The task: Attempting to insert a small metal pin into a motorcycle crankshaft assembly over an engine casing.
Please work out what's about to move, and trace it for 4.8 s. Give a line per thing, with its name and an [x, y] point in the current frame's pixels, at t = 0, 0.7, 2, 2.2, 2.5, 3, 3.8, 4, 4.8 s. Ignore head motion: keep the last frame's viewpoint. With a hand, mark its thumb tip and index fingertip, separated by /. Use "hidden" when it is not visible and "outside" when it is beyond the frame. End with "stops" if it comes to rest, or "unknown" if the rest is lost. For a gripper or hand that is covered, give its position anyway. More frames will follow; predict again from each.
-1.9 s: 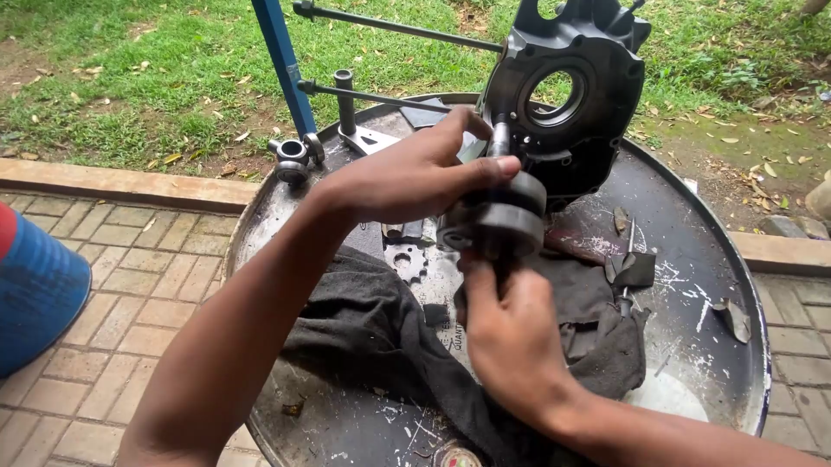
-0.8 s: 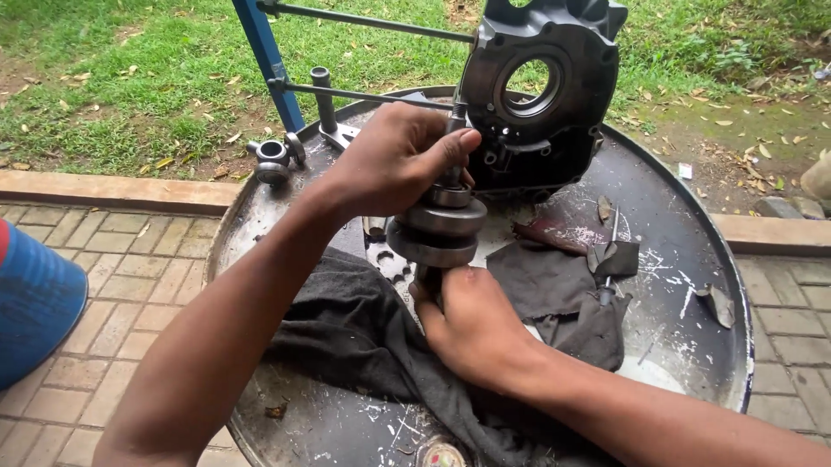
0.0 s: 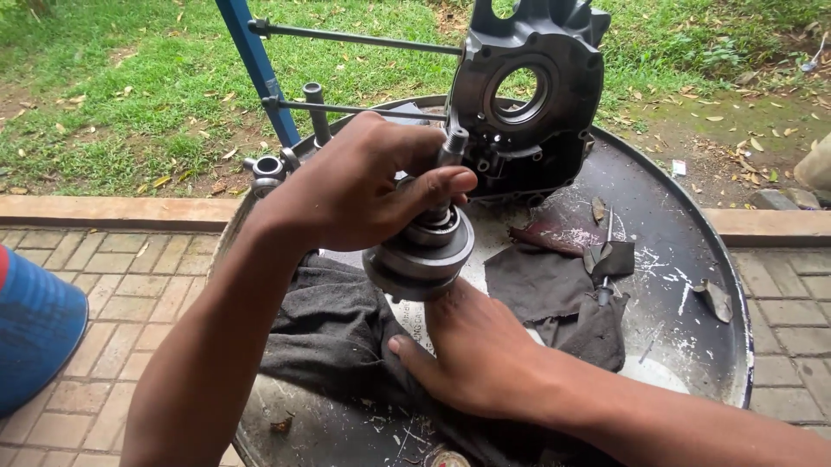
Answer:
steel crankshaft with connecting rod: [419, 246] [452, 237] [440, 222] [441, 218] [442, 221] [437, 219] [432, 216] [435, 216] [446, 219]
rolled reddish-brown sandpaper: [552, 235] [552, 235] [552, 235] [519, 228] [518, 230] [521, 226] [459, 225] [471, 195] [503, 310]
left hand: [467, 183]/[407, 191] [478, 194]/[448, 191] [470, 173]/[438, 174] [473, 170]/[428, 173] [475, 171]/[428, 173] [472, 171]/[431, 171] [459, 150]/[449, 165] [462, 150]/[454, 165] [472, 163]/[462, 171]
right hand: [396, 347]/[414, 283] [480, 324]/[525, 311] [537, 235]/[529, 225] [530, 242]/[515, 230] [530, 240]/[527, 240] [530, 241]/[530, 242] [451, 249]/[467, 246] [471, 220]/[476, 207] [517, 302]/[519, 274]

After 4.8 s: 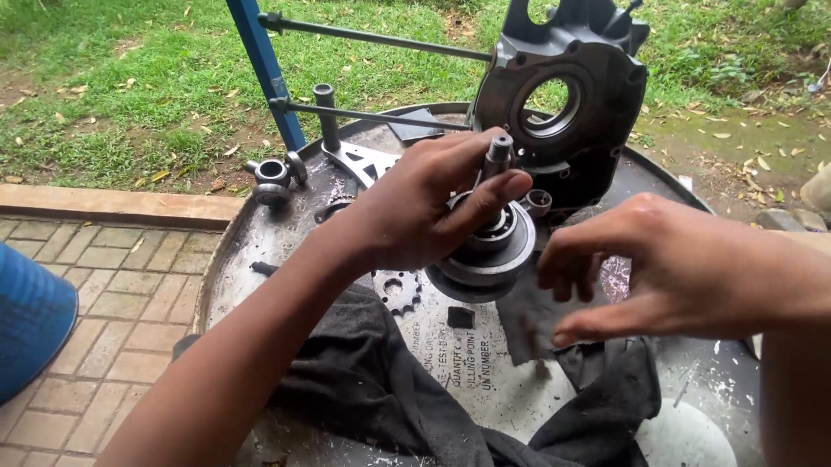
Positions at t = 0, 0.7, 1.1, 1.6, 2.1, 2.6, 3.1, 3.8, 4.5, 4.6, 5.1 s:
rolled reddish-brown sandpaper: [535, 348] [475, 377] stops
small grey sandpaper scrap: hidden [757, 338] [757, 338] [674, 255] [512, 227] [511, 242] [503, 248] [516, 228] [504, 245] [510, 241] [515, 233]
left hand: [519, 186]/[503, 193] [525, 182]/[500, 194] [526, 178]/[504, 188] [524, 172]/[504, 180] [516, 166]/[498, 175] [512, 169]/[500, 178] [516, 180]/[498, 175] [518, 189]/[511, 172] [506, 183]/[496, 182] [512, 188]/[501, 182] [511, 179]/[494, 179]
right hand: [558, 344]/[558, 309] [625, 294]/[642, 289] [703, 246]/[709, 214] [689, 276]/[685, 244] [529, 235]/[519, 228] [554, 240]/[516, 242] [550, 245]/[520, 250] [546, 207]/[527, 225] [537, 239]/[511, 253] [546, 234]/[525, 248] [558, 208]/[525, 231]

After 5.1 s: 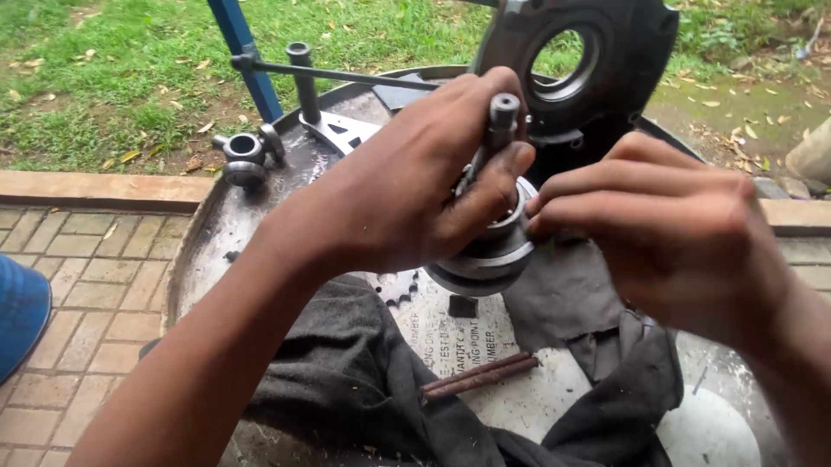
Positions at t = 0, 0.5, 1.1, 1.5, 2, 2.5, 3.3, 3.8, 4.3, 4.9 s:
steel crankshaft with connecting rod: [486, 241] [485, 248] [477, 263] [486, 261] [495, 257] [493, 259] [484, 268] [464, 246] [455, 249] [461, 245]
small grey sandpaper scrap: [531, 223] [509, 269] [530, 245] [536, 237] [572, 207] [565, 264] [567, 246] [516, 203] [518, 202] [513, 251]
left hand: [527, 157]/[505, 158] [524, 174]/[504, 168] [524, 196]/[512, 190] [524, 201]/[513, 185] [527, 218]/[524, 206] [523, 219]/[519, 204] [531, 225]/[520, 211] [527, 133]/[481, 182] [517, 135]/[463, 183] [505, 138]/[459, 185]
right hand: [581, 191]/[539, 219] [556, 279]/[523, 288] [582, 238]/[539, 249] [586, 231]/[546, 247] [598, 197]/[586, 213] [576, 256]/[547, 248] [571, 240]/[548, 222] [584, 206]/[525, 200] [571, 210]/[526, 204] [558, 234]/[503, 236]

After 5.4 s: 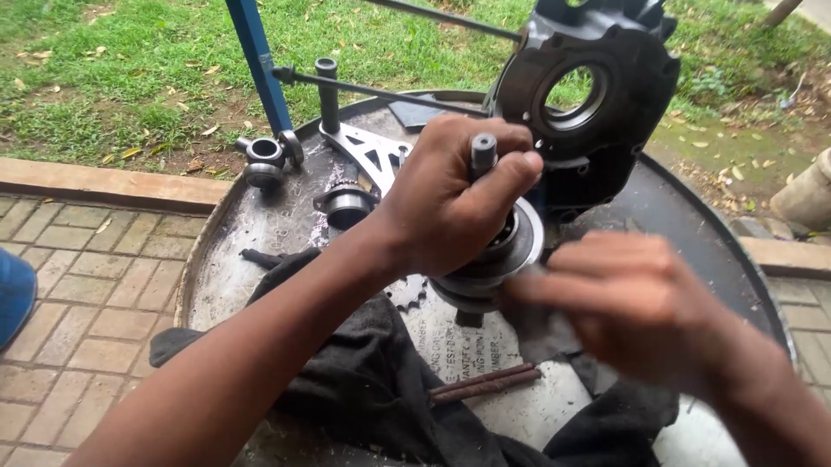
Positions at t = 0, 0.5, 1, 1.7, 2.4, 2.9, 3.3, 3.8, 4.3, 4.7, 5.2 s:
steel crankshaft with connecting rod: [487, 253] [462, 217] [505, 261] [512, 276] [515, 278] [504, 274] [509, 268] [508, 263] [509, 259] [510, 254] [508, 264]
small grey sandpaper scrap: [526, 309] [588, 227] [565, 239] hidden hidden [553, 251] [547, 254] [543, 253] [546, 260] [552, 234] [550, 263]
left hand: [535, 157]/[491, 197] [477, 102]/[452, 153] [552, 163]/[503, 203] [571, 180]/[519, 212] [577, 185]/[537, 216] [575, 156]/[538, 208] [593, 146]/[530, 195] [592, 145]/[527, 187] [596, 159]/[533, 163] [584, 149]/[527, 160] [581, 154]/[534, 176]
right hand: [568, 271]/[520, 292] [593, 204]/[575, 201] [568, 250]/[569, 230] [597, 225]/[564, 220] [606, 252]/[542, 266] [586, 267]/[553, 255] [579, 283]/[537, 268] [572, 282]/[539, 267] [576, 265]/[549, 258] [568, 242]/[550, 233] [571, 257]/[546, 263]

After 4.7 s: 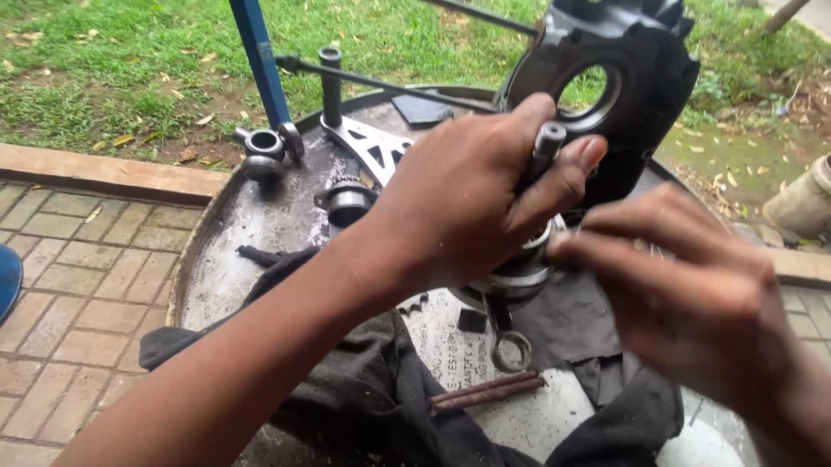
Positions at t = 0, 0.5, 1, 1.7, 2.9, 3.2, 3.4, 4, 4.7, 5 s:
steel crankshaft with connecting rod: [517, 259] [515, 269] [526, 290] [524, 291] [525, 276] [519, 260] [518, 262] [520, 265] [524, 276] [524, 282]
small grey sandpaper scrap: [558, 240] [556, 269] hidden hidden [577, 261] [577, 222] [581, 216] [563, 239] hidden hidden
left hand: [598, 156]/[536, 164] [594, 161]/[544, 180] [643, 206]/[563, 203] [621, 215]/[552, 200] [631, 191]/[541, 203] [610, 159]/[523, 182] [607, 162]/[523, 184] [610, 166]/[534, 179] [621, 173]/[552, 195] [630, 180]/[551, 196]
right hand: [574, 249]/[557, 239] [577, 264]/[552, 269] [592, 290]/[568, 286] [590, 273]/[571, 274] [590, 245]/[568, 235] [587, 224]/[579, 207] [598, 222]/[591, 203] [597, 239]/[569, 236] [597, 259]/[562, 259] [594, 262]/[557, 260]

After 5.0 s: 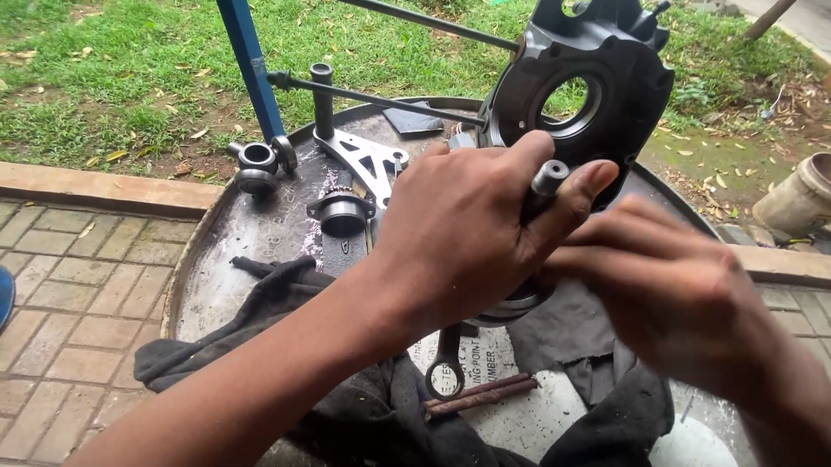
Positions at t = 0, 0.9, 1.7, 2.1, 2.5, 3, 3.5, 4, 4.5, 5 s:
steel crankshaft with connecting rod: [509, 285] [520, 279] [523, 286] [510, 273] [510, 269] [508, 275] [512, 277] [518, 277] [512, 268] [515, 287]
small grey sandpaper scrap: hidden hidden hidden [552, 265] [553, 242] [546, 253] [548, 256] [558, 252] [575, 217] hidden
left hand: [603, 185]/[532, 201] [601, 200]/[537, 211] [614, 209]/[556, 201] [591, 180]/[534, 200] [582, 165]/[531, 191] [589, 170]/[536, 197] [594, 175]/[537, 196] [598, 187]/[541, 202] [587, 175]/[530, 198] [610, 203]/[547, 203]
right hand: [576, 264]/[541, 263] [586, 235]/[591, 218] [603, 260]/[565, 261] [582, 276]/[558, 271] [580, 250]/[561, 242] [591, 254]/[557, 251] [588, 244]/[556, 240] [601, 236]/[567, 242] [598, 214]/[588, 212] [576, 278]/[565, 261]

